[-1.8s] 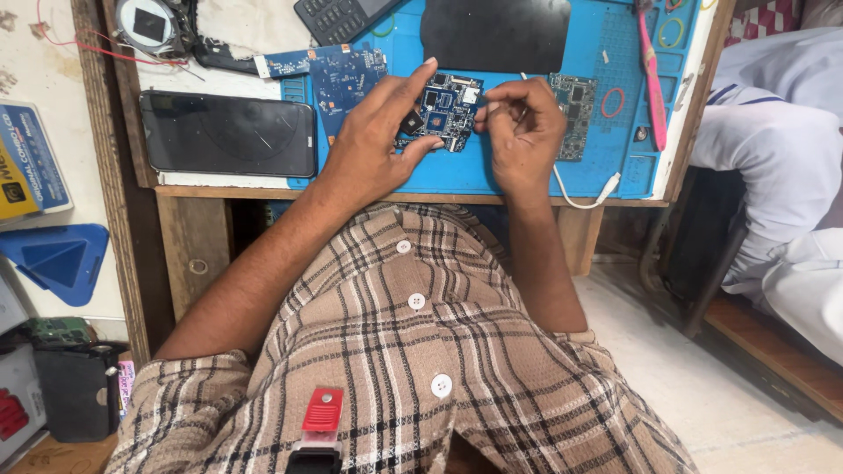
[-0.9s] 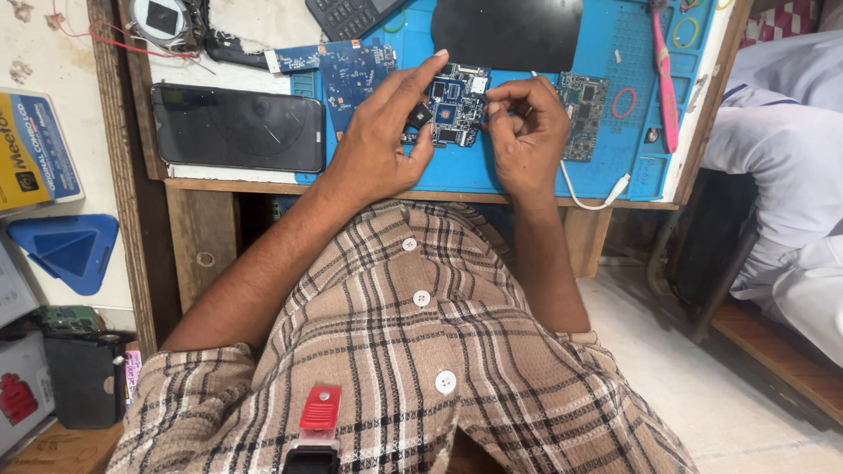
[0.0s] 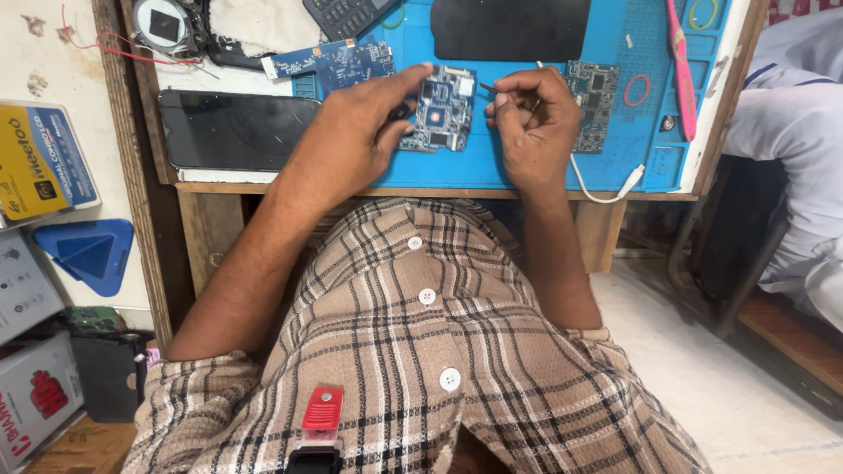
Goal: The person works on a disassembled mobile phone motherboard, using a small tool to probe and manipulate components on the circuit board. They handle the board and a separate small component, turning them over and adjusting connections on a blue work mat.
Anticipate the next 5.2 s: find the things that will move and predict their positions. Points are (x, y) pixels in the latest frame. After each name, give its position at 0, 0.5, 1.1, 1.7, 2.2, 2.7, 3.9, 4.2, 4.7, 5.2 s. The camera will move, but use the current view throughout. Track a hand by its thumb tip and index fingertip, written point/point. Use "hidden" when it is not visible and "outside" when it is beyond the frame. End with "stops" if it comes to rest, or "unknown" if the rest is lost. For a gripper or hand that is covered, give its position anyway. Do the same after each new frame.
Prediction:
small blue circuit board: (443, 109) (444, 112) (451, 113) (432, 50) (429, 50) (467, 126) stops
large blue circuit board with silver slots: (353, 66) (353, 66) (353, 66) (353, 66) (353, 66) (353, 66) (387, 65) (396, 72) (397, 77) (415, 99)
small black square chip: (402, 109) (419, 75) (441, 30) stops
thin metal blade tool: (487, 87) (488, 88) (490, 87) (568, 82) (540, 83) (567, 81) (553, 81) (550, 82) stops
left hand: (412, 128)/(428, 61) (412, 70)/(448, 15) (434, 175)/(439, 110) (394, 54)/(412, 3) (381, 42)/outside (451, 170)/(467, 152) (305, 45)/(421, 46) (317, 51)/(429, 48) (314, 50)/(430, 60) (330, 49)/(449, 85)
right hand: (503, 91)/(501, 87) (502, 91)/(502, 87) (507, 93)/(507, 88) (573, 94)/(584, 87) (548, 90)/(555, 86) (576, 86)/(588, 78) (561, 90)/(570, 84) (556, 88)/(565, 84) stops

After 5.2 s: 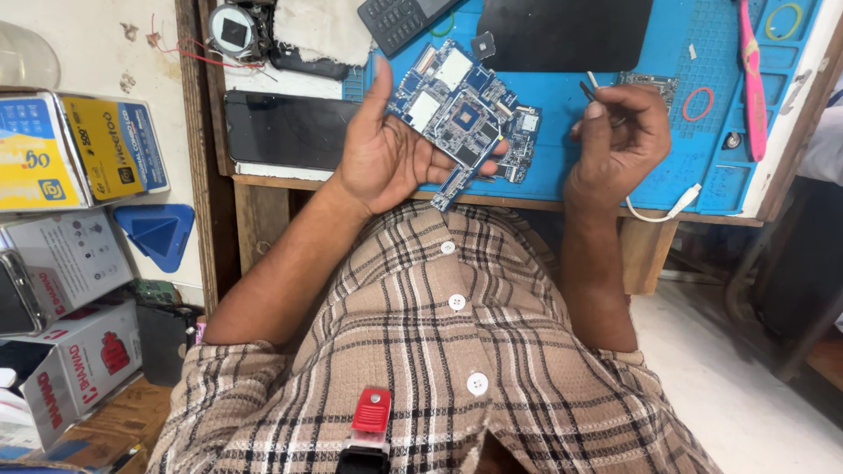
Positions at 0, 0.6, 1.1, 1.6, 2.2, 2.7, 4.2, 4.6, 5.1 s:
large blue circuit board with silver slots: (452, 108) (443, 103) (446, 107) (446, 100) (450, 91) (447, 93) (456, 102) (454, 104) (463, 124)
green circuit board: (652, 88) (652, 88) (652, 88) (652, 88) (649, 100) (708, 90) (663, 119) stops
thin metal blade tool: (586, 91) (535, 100) (535, 100) (534, 114) (539, 125) stops
left hand: (372, 60)/(487, 94) (457, 123)/(459, 104) (456, 137)/(466, 114) (455, 131)/(456, 101) (453, 120)/(439, 66) (448, 127)/(433, 61) (451, 135)/(416, 55) (449, 130)/(416, 62) (448, 139)/(434, 62)
right hand: (594, 102)/(603, 96) (543, 107)/(547, 92) (546, 108)/(550, 92) (553, 130)/(554, 119) (589, 140)/(680, 93) (742, 118)/(732, 108) (675, 120)/(695, 79) (512, 172)/(543, 115) (505, 184)/(533, 111)

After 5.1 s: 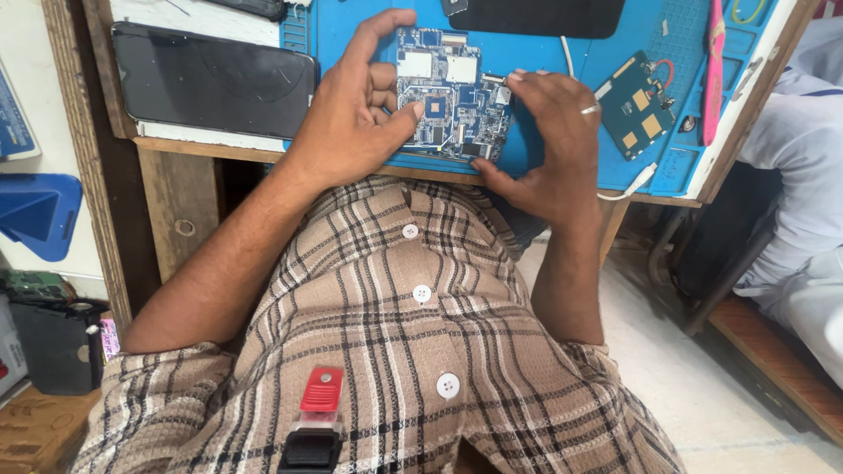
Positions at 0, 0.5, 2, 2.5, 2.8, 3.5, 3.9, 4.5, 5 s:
small blue circuit board: (485, 118) (477, 100) stops
large blue circuit board with silver slots: (437, 90) (418, 96) (411, 103) (413, 105) (415, 105) (415, 101) (417, 100) stops
thin metal blade tool: (515, 97) (515, 97) (515, 117) (495, 111) (473, 122) (469, 118) stops
left hand: (418, 107)/(407, 11) (398, 124)/(381, 11) (410, 171)/(372, 34) (423, 171)/(377, 39) (422, 168)/(384, 35) (423, 165)/(384, 33) (425, 165)/(386, 34) (430, 164)/(393, 29) (432, 165)/(393, 30)
right hand: (476, 160)/(514, 81) (521, 143)/(527, 86) (528, 124)/(531, 118) (507, 116)/(505, 107) (483, 124)/(481, 115) stops

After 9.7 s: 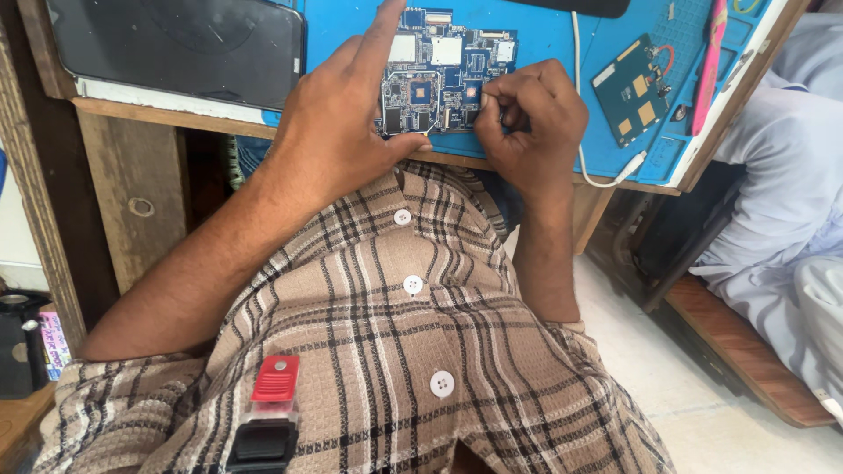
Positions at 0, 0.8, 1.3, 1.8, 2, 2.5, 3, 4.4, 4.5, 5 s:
thin metal blade tool: (481, 88) (479, 91) (479, 91) (478, 92) (479, 94) (520, 72) (521, 72) (422, 97) (425, 90) (425, 90)
right hand: (489, 96)/(493, 90) (486, 95)/(490, 90) (488, 93)/(493, 87) (489, 91)/(492, 86) (489, 94)/(492, 89) (536, 80)/(539, 74) (540, 90)/(538, 76) (431, 102)/(434, 97) stops

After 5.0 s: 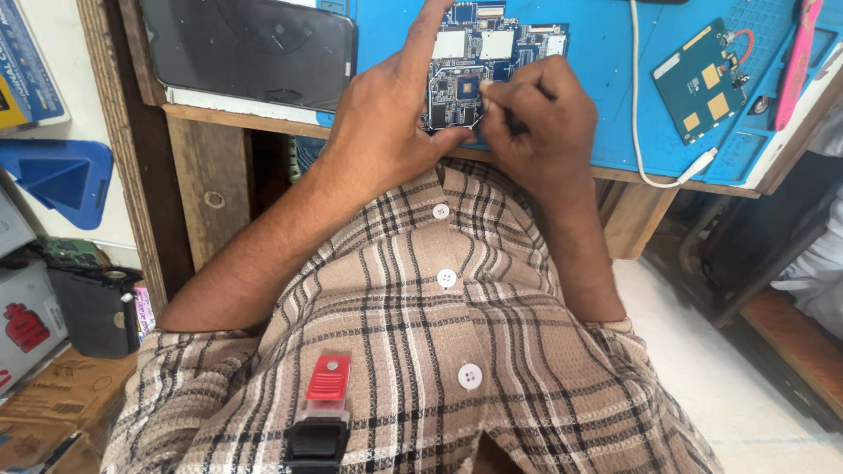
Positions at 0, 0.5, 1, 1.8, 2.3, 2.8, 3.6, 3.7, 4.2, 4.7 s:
thin metal blade tool: (479, 87) (476, 92) (478, 90) (477, 94) (474, 95) (473, 94) (471, 96) (475, 90) (468, 93) (470, 106)
left hand: (468, 134)/outside (467, 132)/outside (469, 132)/outside (467, 135)/outside (468, 135)/outside (465, 137)/outside (463, 135)/outside (464, 136)/outside (465, 139)/outside (460, 149)/(444, 10)
right hand: (487, 99)/(490, 90) (488, 101)/(487, 91) (490, 101)/(491, 92) (486, 103)/(489, 95) (484, 106)/(486, 99) (482, 106)/(484, 98) (480, 105)/(485, 101) (483, 102)/(485, 95) (478, 105)/(481, 101) (479, 123)/(480, 113)

